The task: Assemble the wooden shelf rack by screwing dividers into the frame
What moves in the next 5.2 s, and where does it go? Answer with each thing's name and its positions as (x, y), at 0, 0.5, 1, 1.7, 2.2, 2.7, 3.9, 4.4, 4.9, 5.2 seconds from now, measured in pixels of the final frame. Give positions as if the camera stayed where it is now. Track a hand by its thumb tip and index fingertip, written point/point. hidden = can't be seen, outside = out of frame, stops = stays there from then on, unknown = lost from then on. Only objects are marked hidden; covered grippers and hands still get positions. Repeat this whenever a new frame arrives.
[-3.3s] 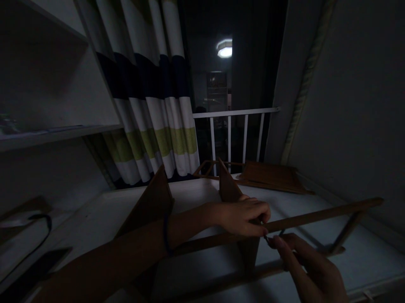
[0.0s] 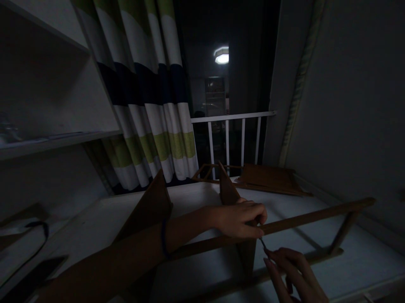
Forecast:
metal hex key: hidden hidden hidden (271, 266) (266, 248) (266, 248) (264, 251) (260, 243) (268, 248) (270, 247)

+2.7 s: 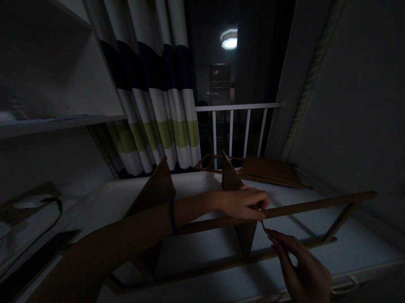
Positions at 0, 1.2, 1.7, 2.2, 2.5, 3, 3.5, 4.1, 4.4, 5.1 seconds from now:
metal hex key: (265, 230) (263, 232) (261, 224) (268, 229) (270, 228) (264, 229) (263, 230) (259, 232) (259, 224) (270, 226)
right hand: (274, 245)/(270, 235) (271, 256)/(257, 239) (262, 236)/(259, 226) (274, 226)/(281, 214) (276, 229)/(284, 219) (276, 244)/(272, 236) (272, 254)/(257, 234) (262, 247)/(254, 228) (262, 236)/(260, 226) (276, 226)/(285, 210)

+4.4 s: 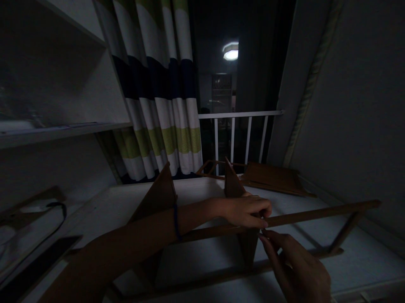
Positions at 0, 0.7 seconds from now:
metal hex key: (262, 232) (273, 234)
right hand: (265, 245)/(263, 234) (280, 235)/(288, 218)

